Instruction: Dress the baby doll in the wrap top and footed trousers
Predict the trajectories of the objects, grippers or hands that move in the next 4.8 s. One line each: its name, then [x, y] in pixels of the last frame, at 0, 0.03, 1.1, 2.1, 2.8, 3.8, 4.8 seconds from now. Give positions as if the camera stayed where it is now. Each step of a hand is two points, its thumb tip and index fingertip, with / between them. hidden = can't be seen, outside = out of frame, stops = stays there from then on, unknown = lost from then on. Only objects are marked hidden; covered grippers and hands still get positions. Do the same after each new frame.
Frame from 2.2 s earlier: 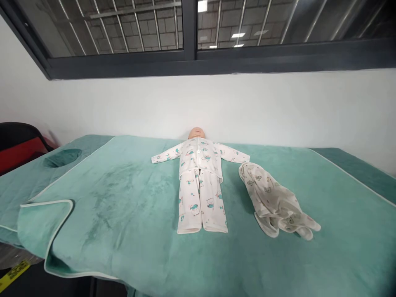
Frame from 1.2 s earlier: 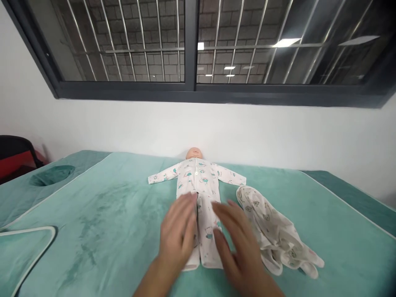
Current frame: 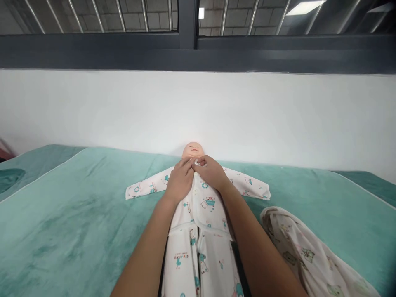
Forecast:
white baby top with teal print: [199, 198] [199, 198] [199, 196] [198, 197] [198, 197] [199, 192] [197, 182]
left hand: [190, 169]/[197, 159] [190, 169]/[197, 159] [190, 168]/[196, 160] [191, 186]/[199, 175] [189, 182]/[197, 174] [189, 180]/[199, 174] [189, 206]/[198, 194]
right hand: [193, 165]/[197, 163] [193, 165]/[196, 163] [201, 162]/[197, 164] [207, 179]/[206, 174] [197, 179]/[198, 180] [203, 176]/[201, 177] [196, 204]/[202, 202]

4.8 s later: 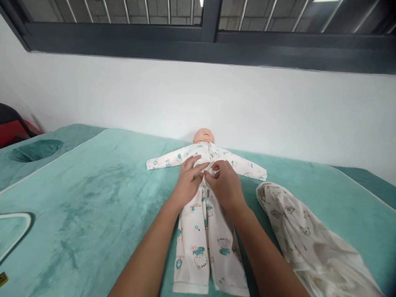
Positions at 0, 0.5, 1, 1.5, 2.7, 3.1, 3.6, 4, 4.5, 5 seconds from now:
white baby top with teal print: [207, 160] [207, 160] [209, 160] [210, 161] [239, 168] [246, 172] [254, 177] [255, 176] [258, 179] [177, 178]
left hand: [201, 173]/[210, 165] [201, 170]/[210, 164] [198, 173]/[211, 166] [202, 170]/[205, 169] [158, 162]/[158, 155] [181, 163]/[188, 155] [188, 160]/[191, 152] [186, 153]/[185, 148] [177, 150]/[178, 149] [177, 150]/[177, 153]
right hand: [208, 172]/[212, 170] [212, 173]/[213, 176] [213, 169]/[213, 172] [216, 166]/[217, 168] [272, 166]/[274, 162] [223, 161]/[219, 153] [233, 169]/[228, 154] [232, 167]/[230, 154] [234, 168]/[233, 155] [191, 151]/[187, 148]

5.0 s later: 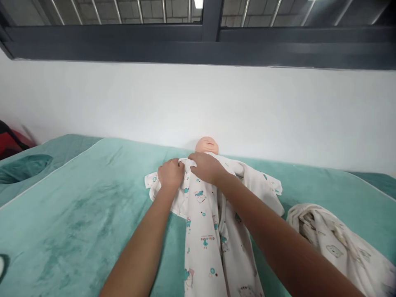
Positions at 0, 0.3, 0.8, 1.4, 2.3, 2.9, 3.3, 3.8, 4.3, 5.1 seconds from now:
baby doll: [209, 186] [209, 186] [208, 185] [228, 176] [218, 178] [218, 181] [211, 177] [199, 178] [188, 176] [201, 181]
white baby top with teal print: [181, 196] [179, 197] [179, 200] [190, 194] [182, 199] [257, 206] [258, 205] [250, 196] [243, 194] [248, 196]
left hand: [179, 164]/[179, 167] [179, 163]/[179, 168] [177, 163]/[179, 166] [176, 165]/[181, 160] [178, 171]/[181, 160] [241, 169]/[236, 168] [244, 175]/[242, 174] [229, 170]/[231, 163] [216, 163]/[218, 159] [223, 170]/[222, 165]
right hand: [196, 167]/[190, 162] [188, 170]/[186, 167] [186, 172]/[185, 172] [203, 156]/[201, 152] [243, 175]/[237, 164] [250, 170]/[245, 167] [251, 168]/[246, 166] [258, 168]/[251, 166] [261, 168]/[254, 165] [265, 161]/[262, 157]

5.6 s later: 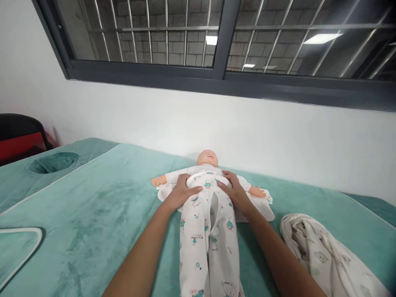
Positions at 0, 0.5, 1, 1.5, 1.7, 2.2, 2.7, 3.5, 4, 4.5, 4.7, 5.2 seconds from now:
white baby trousers with teal print: [209, 231] [209, 262] [210, 273] outside outside outside hidden hidden outside hidden outside outside
left hand: [201, 186]/[193, 179] [195, 196]/[192, 195] [186, 217]/[184, 218] [191, 261]/[179, 267] [192, 283]/[185, 256] outside unknown
right hand: [218, 183]/[222, 181] [226, 202]/[234, 211] [228, 227]/[233, 235] [235, 271]/[242, 285] outside/[235, 295] outside unknown

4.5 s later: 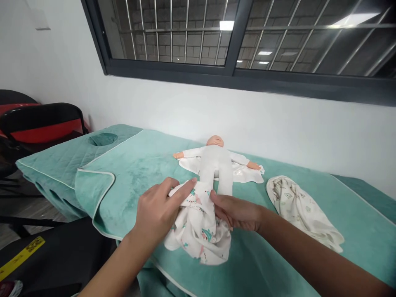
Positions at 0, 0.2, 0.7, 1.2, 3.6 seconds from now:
baby doll: [216, 163] [216, 163] [216, 163] [216, 159] [158, 145]
white baby top with teal print: [241, 173] [241, 173] [241, 173] [241, 173] [219, 166]
white baby trousers with teal print: [199, 223] [207, 209] [193, 194] [195, 198] [197, 201]
left hand: [173, 195]/[193, 181] [185, 193]/[190, 178] [175, 185]/[178, 176] [195, 186]/[196, 182] [179, 183]/[191, 170]
right hand: [209, 194]/[209, 219] [214, 188]/[208, 191] [222, 180]/[222, 187] [214, 160]/[217, 152] [210, 168]/[212, 169]

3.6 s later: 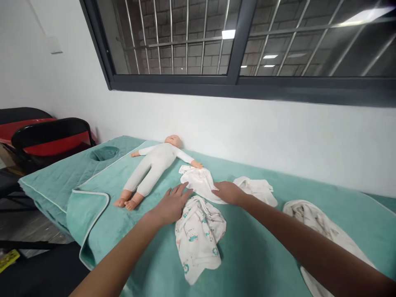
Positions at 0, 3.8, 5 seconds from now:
cream printed baby clothes bundle: [322, 239] [322, 239] [358, 261]
right hand: [215, 189]/[218, 190] [243, 244]/[236, 232] [317, 269]/[313, 250]

